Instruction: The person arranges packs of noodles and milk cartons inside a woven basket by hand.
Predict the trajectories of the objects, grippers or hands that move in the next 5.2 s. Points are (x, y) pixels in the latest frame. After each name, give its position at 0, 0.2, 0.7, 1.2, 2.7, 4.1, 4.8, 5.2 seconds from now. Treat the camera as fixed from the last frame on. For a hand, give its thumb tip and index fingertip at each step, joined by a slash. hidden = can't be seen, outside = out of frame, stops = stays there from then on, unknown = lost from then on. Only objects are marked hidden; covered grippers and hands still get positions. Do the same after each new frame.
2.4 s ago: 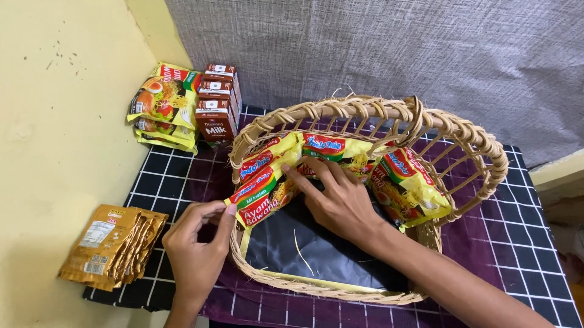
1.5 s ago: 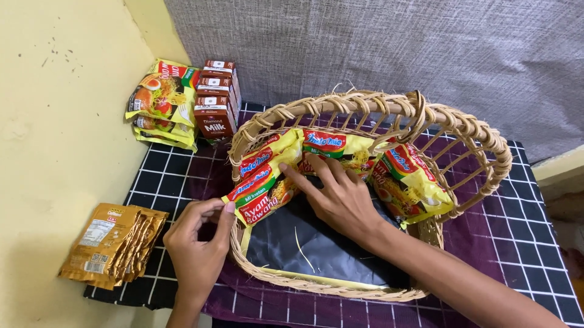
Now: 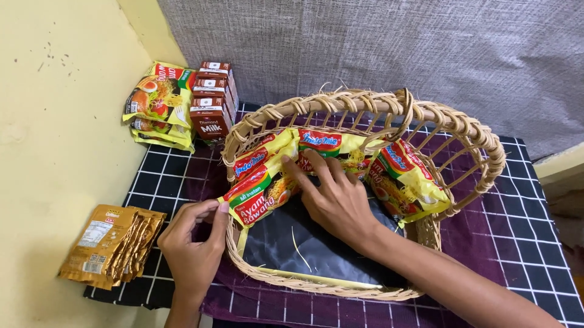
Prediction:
left hand: (226, 211)/(217, 204) (226, 211)/(217, 205) (228, 208)/(217, 203) (237, 217)/(221, 205) (229, 216)/(225, 206) (232, 210)/(224, 202) (246, 207)/(226, 188) (247, 204)/(226, 191)
right hand: (310, 184)/(287, 159) (307, 182)/(295, 151) (305, 178)/(318, 175) (299, 183)/(312, 184) (286, 225)/(281, 205) (299, 207)/(272, 190) (303, 198)/(284, 167) (305, 192)/(282, 172)

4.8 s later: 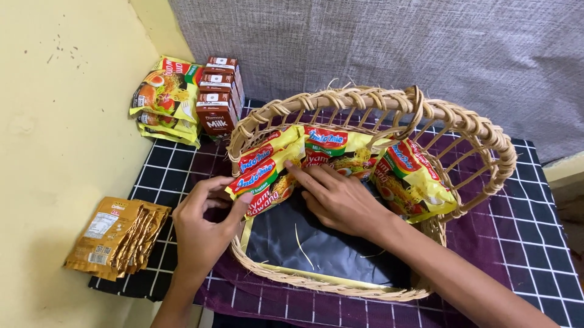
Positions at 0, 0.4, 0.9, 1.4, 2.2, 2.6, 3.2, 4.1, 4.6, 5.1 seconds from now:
left hand: (250, 203)/(230, 183) (251, 199)/(230, 186) (248, 197)/(231, 185) (244, 203)/(230, 185) (239, 215)/(274, 209) (241, 214)/(274, 208) (252, 223)/(273, 206) (238, 202)/(217, 184) (244, 209)/(242, 188) (245, 208)/(235, 189)
right hand: (306, 196)/(288, 163) (309, 189)/(286, 169) (293, 213)/(296, 212) (304, 204)/(276, 194) (299, 209)/(279, 198) (303, 202)/(291, 193) (306, 205)/(289, 192) (310, 196)/(298, 188) (306, 196)/(282, 178) (309, 194)/(284, 178)

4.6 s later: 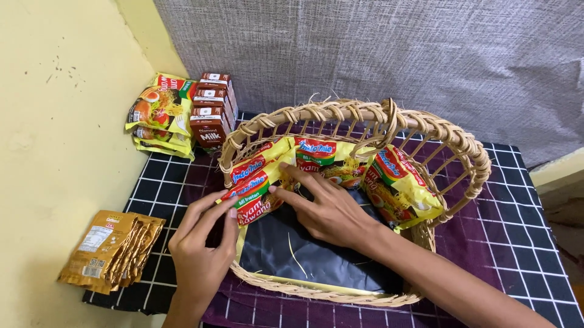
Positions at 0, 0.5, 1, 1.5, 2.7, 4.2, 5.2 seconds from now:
left hand: (237, 219)/(234, 198) (238, 217)/(227, 199) (241, 221)/(225, 196) (240, 226)/(229, 194) (239, 214)/(224, 198) (241, 212)/(216, 188) (261, 159)/(243, 111)
right hand: (298, 205)/(273, 187) (301, 203)/(275, 188) (301, 200)/(279, 181) (294, 220)/(272, 207) (288, 206)/(298, 206) (296, 215)/(279, 202) (298, 214)/(278, 202)

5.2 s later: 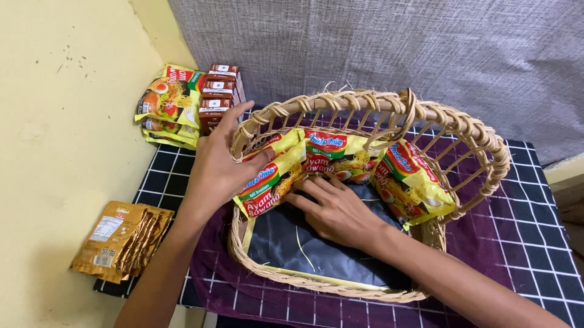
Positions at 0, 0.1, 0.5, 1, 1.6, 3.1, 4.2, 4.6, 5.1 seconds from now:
left hand: (272, 152)/(254, 103) (273, 155)/(257, 112) (268, 154)/(261, 129) (269, 156)/(259, 136) (266, 150)/(259, 143) (243, 205)/(242, 195) (252, 205)/(232, 189) (250, 210)/(246, 190) (246, 211)/(244, 188)
right hand: (308, 208)/(287, 196) (308, 207)/(288, 194) (308, 205)/(288, 198) (309, 205)/(290, 200) (297, 215)/(273, 209) (303, 214)/(285, 202) (304, 204)/(288, 195) (309, 202)/(289, 195) (313, 199)/(292, 193)

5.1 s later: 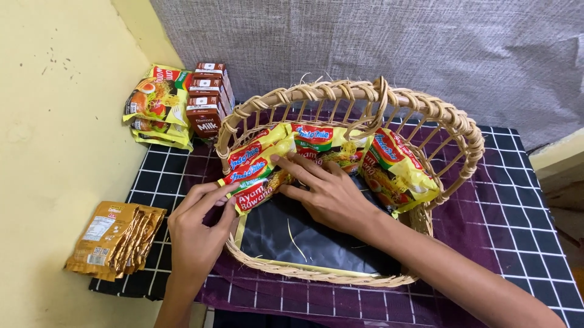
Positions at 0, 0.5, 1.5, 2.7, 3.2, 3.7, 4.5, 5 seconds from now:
left hand: (236, 205)/(233, 183) (238, 206)/(229, 197) (276, 240)/(275, 209) (280, 239)/(276, 205) (278, 228)/(271, 190) (247, 209)/(245, 190) (254, 204)/(201, 156) (261, 196)/(218, 155)
right hand: (302, 191)/(281, 186) (295, 203)/(276, 190) (331, 153)/(314, 152) (363, 174)/(332, 153) (354, 176)/(324, 159) (400, 191)/(374, 146) (380, 190)/(343, 169) (331, 196)/(317, 182)

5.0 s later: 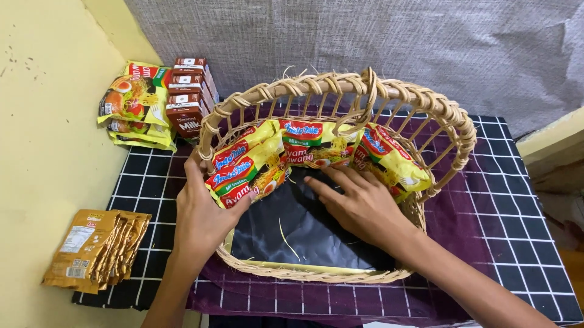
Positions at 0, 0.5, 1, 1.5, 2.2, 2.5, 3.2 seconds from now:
left hand: (251, 196)/(203, 155) (253, 193)/(207, 153) (254, 198)/(215, 161) stops
right hand: (323, 194)/(308, 179) (345, 184)/(350, 176) (345, 184)/(353, 183) (330, 199)/(317, 180) (314, 202)/(296, 186) (303, 199)/(284, 182) (309, 196)/(286, 177)

